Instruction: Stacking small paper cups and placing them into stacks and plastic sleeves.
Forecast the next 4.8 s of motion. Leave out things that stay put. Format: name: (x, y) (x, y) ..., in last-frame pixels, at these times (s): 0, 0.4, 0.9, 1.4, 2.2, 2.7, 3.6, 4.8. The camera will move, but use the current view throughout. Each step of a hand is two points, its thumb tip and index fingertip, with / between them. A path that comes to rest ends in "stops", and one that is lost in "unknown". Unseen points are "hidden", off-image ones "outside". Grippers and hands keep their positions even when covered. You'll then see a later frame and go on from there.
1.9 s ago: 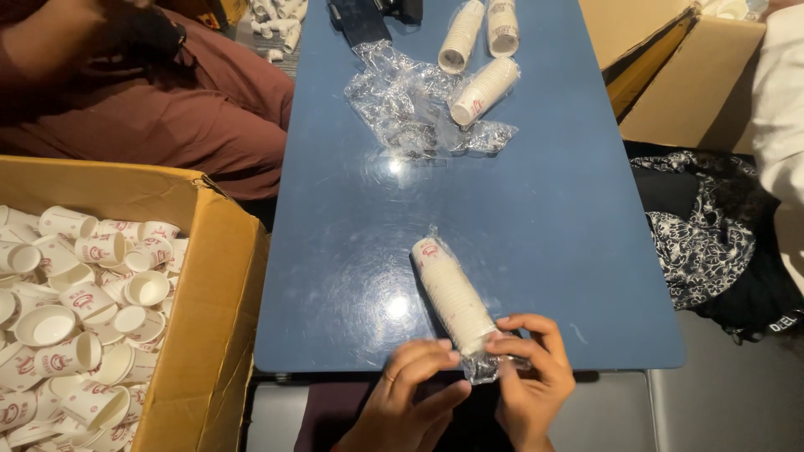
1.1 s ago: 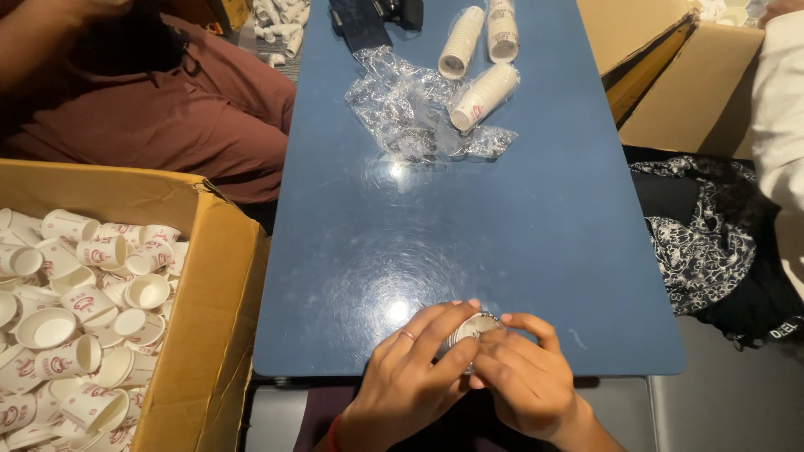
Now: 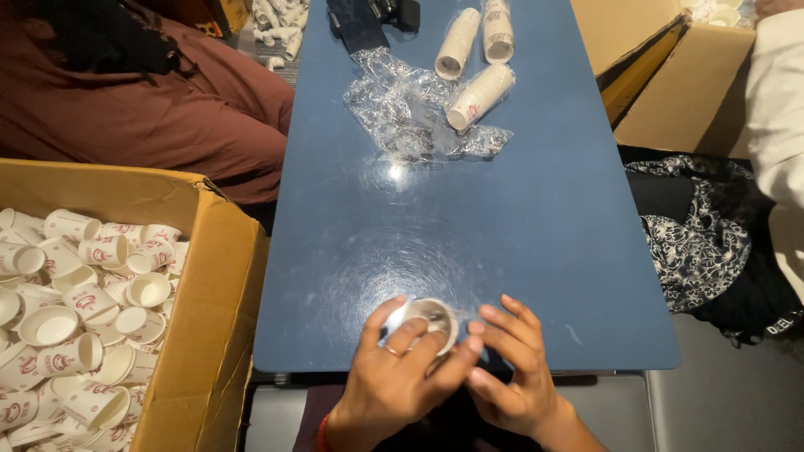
cup stack in plastic sleeve: (427, 329) (499, 337) (468, 78) (412, 68) stops
handful of white paper cups: hidden hidden hidden hidden (51, 318) (169, 308) (439, 284) (310, 302)
left hand: (459, 348)/(459, 331) (436, 377)/(393, 320) (285, 435)/(266, 412) (122, 423)/(104, 381) (76, 347)/(50, 319) outside/(42, 414) (438, 273)/(435, 248) (310, 292)/(307, 268)
right hand: (460, 363)/(467, 365) (513, 367)/(561, 387) (492, 248)/(463, 219) (450, 343)/(434, 325) (443, 342)/(428, 327) (417, 391)/(410, 364) (447, 281)/(458, 251) (321, 271)/(309, 245)

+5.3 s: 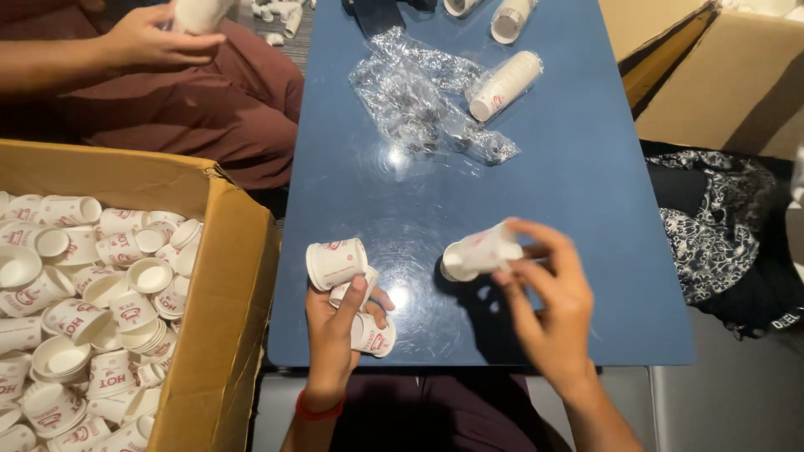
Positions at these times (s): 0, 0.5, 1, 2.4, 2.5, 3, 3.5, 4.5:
handful of white paper cups: (349, 295) (364, 298) (422, 368) (403, 327) (399, 335) (389, 326) (402, 348) (389, 344)
white paper cup: (482, 251) (461, 274) (468, 275) stops
white paper cup: hidden hidden hidden (428, 309) (432, 322) (471, 270) hidden hidden
left hand: (360, 275)/(365, 265) (378, 285)/(384, 278) (436, 384)/(455, 334) (410, 319)/(415, 288) (412, 330)/(420, 298) (394, 298)/(392, 263) (412, 322)/(423, 278) (349, 281)/(372, 275)
right hand: (483, 279)/(488, 270) (466, 299)/(456, 281) (475, 348)/(462, 327) (464, 319)/(462, 300) (452, 337)/(460, 315) (481, 293)/(478, 280) (428, 351)/(429, 327) (432, 355)/(426, 342)

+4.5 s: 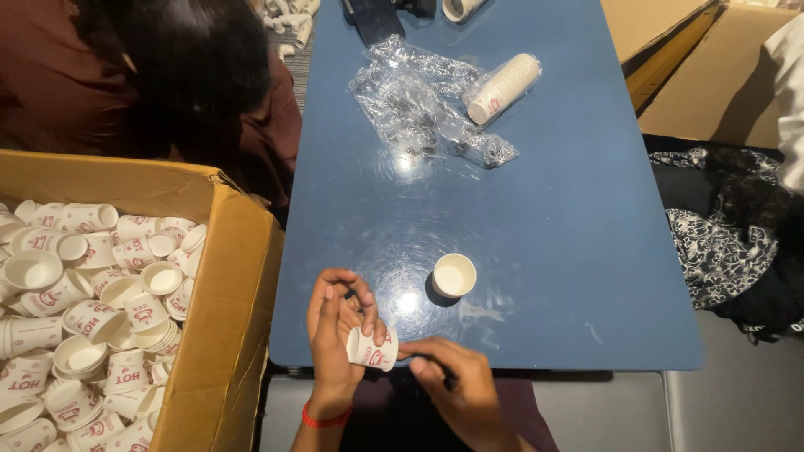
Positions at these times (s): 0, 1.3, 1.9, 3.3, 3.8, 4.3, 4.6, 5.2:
handful of white paper cups: hidden hidden hidden hidden hidden (289, 450) (411, 408) (425, 360)
white paper cup: hidden hidden hidden hidden hidden hidden (453, 413) (469, 361)
left hand: (331, 285)/(355, 278) outside/(86, 438) (158, 381)/(158, 336) (165, 357)/(155, 340) unknown
right hand: (415, 358)/(409, 344) (479, 304)/(478, 292) (477, 311)/(473, 297) (472, 311)/(467, 301) (472, 313)/(466, 305) (472, 321)/(465, 313) (427, 392)/(431, 366) (456, 384)/(492, 356)

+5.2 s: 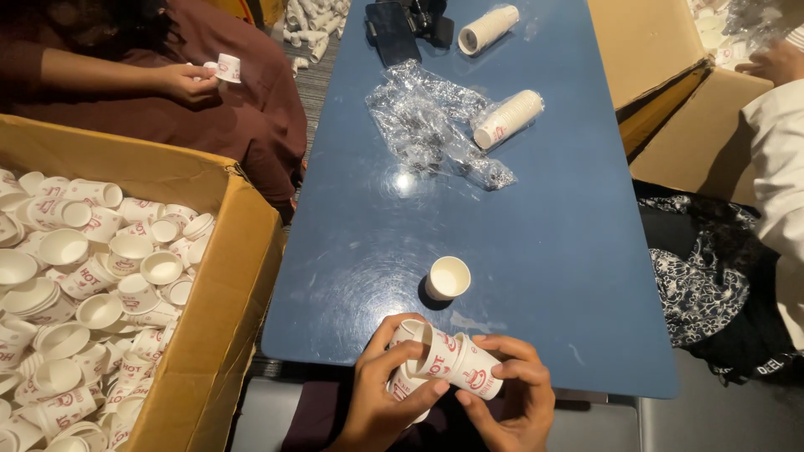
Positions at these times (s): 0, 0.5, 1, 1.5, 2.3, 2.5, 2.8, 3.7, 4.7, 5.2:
handful of white paper cups: (433, 364) (404, 347) (405, 348) (405, 340) (364, 299) (367, 301) (383, 307) (377, 311) (383, 316) (400, 352)
white paper cup: (475, 369) (474, 358) (473, 362) (449, 340) (457, 268) (453, 273) hidden hidden hidden hidden
white paper cup: hidden hidden hidden hidden (345, 273) (351, 274) (373, 285) (375, 288) (391, 290) (428, 339)
left hand: (445, 386)/(440, 360) (425, 358)/(419, 334) (420, 343)/(416, 314) (418, 346)/(412, 311) (374, 295)/(363, 264) (378, 296)/(367, 266) (393, 310)/(384, 272) (395, 316)/(396, 276) (387, 313)/(397, 301) (417, 361)/(428, 342)
right hand: (460, 390)/(497, 366) (470, 379)/(487, 345) (465, 378)/(495, 371) (452, 367)/(464, 369) (476, 295)/(456, 275) (464, 302)/(450, 277) (424, 337)/(428, 310) (463, 313)/(457, 286) (475, 297)/(456, 275) (437, 353)/(436, 316)

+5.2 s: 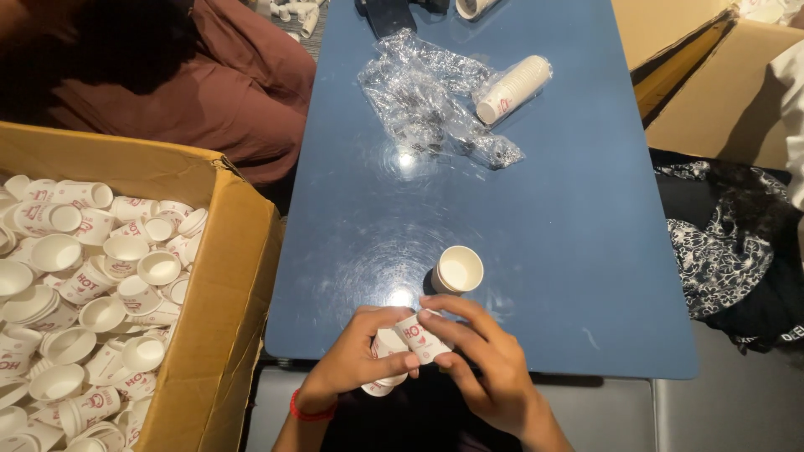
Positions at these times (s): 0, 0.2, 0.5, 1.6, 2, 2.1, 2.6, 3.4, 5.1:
handful of white paper cups: (396, 352) (376, 336) (373, 330) (408, 317) (404, 314) (397, 307) (395, 307) (415, 324) hidden
white paper cup: (425, 336) (460, 304) (467, 256) hidden hidden hidden hidden hidden hidden
white paper cup: hidden hidden hidden hidden (460, 306) (502, 282) (458, 275) hidden hidden
left hand: (415, 359)/(426, 337) (393, 315)/(401, 284) (382, 300)/(389, 286) (426, 324)/(411, 293) (422, 329)/(416, 287) (410, 318)/(405, 279) (405, 316)/(403, 278) (416, 336)/(420, 291) (76, 432)/(73, 414)
right hand: (434, 352)/(431, 314) (481, 330)/(474, 315) (486, 286)/(468, 267) (430, 346)/(437, 328) (481, 334)/(496, 325) (508, 310)/(543, 304) (475, 305)/(450, 283) (448, 340)/(449, 331) (452, 310)/(460, 302)

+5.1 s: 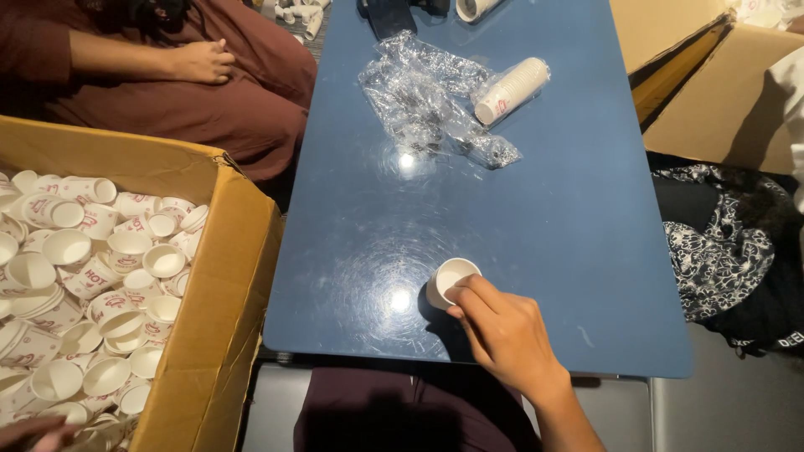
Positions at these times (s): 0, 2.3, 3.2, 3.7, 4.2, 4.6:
handful of white paper cups: hidden (350, 366) (336, 361) (323, 365) (339, 363) (340, 367)
white paper cup: hidden hidden (372, 404) (454, 345) (410, 362) (425, 365)
left hand: (78, 423)/(76, 406) (362, 410)/(360, 379) (368, 368)/(362, 325) (367, 360)/(336, 313) (378, 368)/(356, 321) (377, 364)/(362, 327)
right hand: (449, 305)/(457, 297) (420, 399)/(409, 379) (428, 376)/(418, 356) (477, 360)/(478, 351) (422, 389)/(427, 383) (435, 396)/(444, 383)

